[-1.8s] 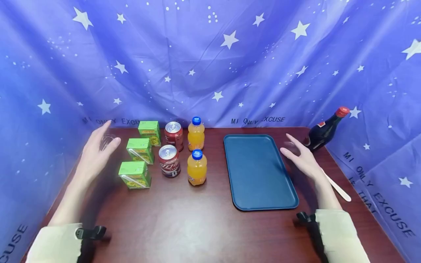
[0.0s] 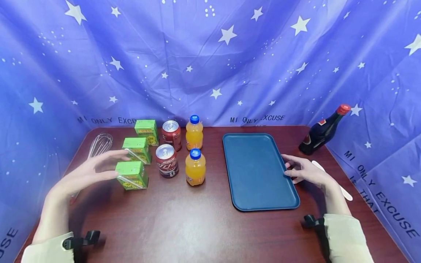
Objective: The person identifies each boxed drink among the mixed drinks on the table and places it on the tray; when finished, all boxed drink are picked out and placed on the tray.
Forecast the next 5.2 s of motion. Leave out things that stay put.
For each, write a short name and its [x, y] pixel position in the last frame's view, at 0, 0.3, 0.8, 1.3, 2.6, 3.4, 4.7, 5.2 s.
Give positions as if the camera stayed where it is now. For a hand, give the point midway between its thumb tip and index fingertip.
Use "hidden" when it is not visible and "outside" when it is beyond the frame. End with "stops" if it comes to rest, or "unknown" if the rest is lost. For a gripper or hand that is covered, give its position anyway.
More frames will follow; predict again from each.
green drink carton: [132, 175] [132, 175] [132, 175] [132, 175] [128, 166] [137, 146] [183, 121] [210, 121]
left hand: [124, 164] [127, 170] [129, 172] [129, 172] [124, 161] [134, 138] [184, 111] [212, 112]

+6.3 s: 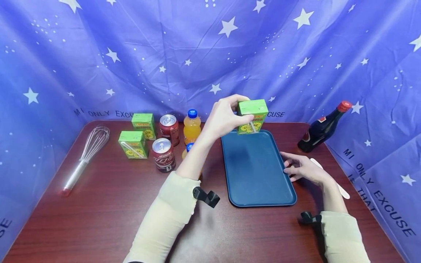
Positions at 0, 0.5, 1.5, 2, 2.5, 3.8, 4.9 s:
green drink carton: [252, 116] [255, 117] [247, 125] [245, 130] stops
left hand: [255, 109] [258, 111] [251, 118] [249, 122] [248, 121] [247, 118] [265, 98]

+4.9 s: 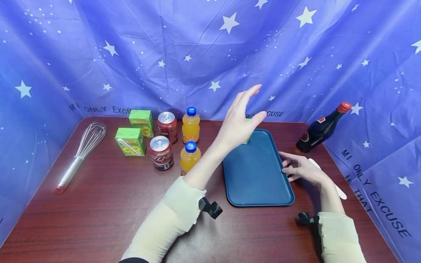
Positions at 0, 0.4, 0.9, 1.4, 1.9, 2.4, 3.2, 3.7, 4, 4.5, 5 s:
left hand: [267, 98] [254, 97] [209, 105] [169, 107] [147, 107] [130, 117] [128, 131] [128, 134] [128, 134] [125, 134] [118, 128]

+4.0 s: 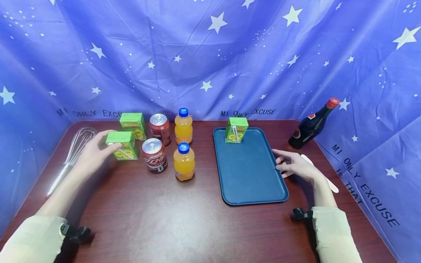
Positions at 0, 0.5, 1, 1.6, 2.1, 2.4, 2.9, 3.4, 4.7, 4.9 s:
green drink carton: [123, 145] [121, 145] [115, 140] [114, 128] [119, 121] [121, 115] [140, 107] hidden [189, 103] [197, 104]
left hand: [119, 138] [116, 137] [108, 131] [105, 120] [107, 111] [110, 104] [123, 94] [132, 91] [181, 91] [189, 93]

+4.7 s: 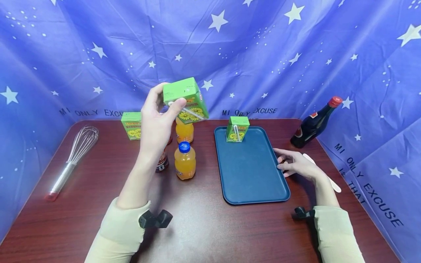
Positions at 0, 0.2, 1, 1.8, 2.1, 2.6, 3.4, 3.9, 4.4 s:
green drink carton: [185, 101] [194, 102] [219, 113] [234, 125] [236, 130] [239, 137] [242, 141] stops
left hand: [181, 90] [189, 92] [219, 102] [234, 116] [237, 120] [240, 127] [242, 131] [243, 134] [243, 135]

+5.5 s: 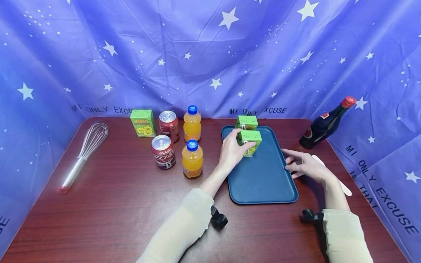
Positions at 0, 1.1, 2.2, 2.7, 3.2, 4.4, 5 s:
left hand: [252, 135] [254, 117] [197, 105] [168, 106] [148, 105] [144, 114] [145, 115]

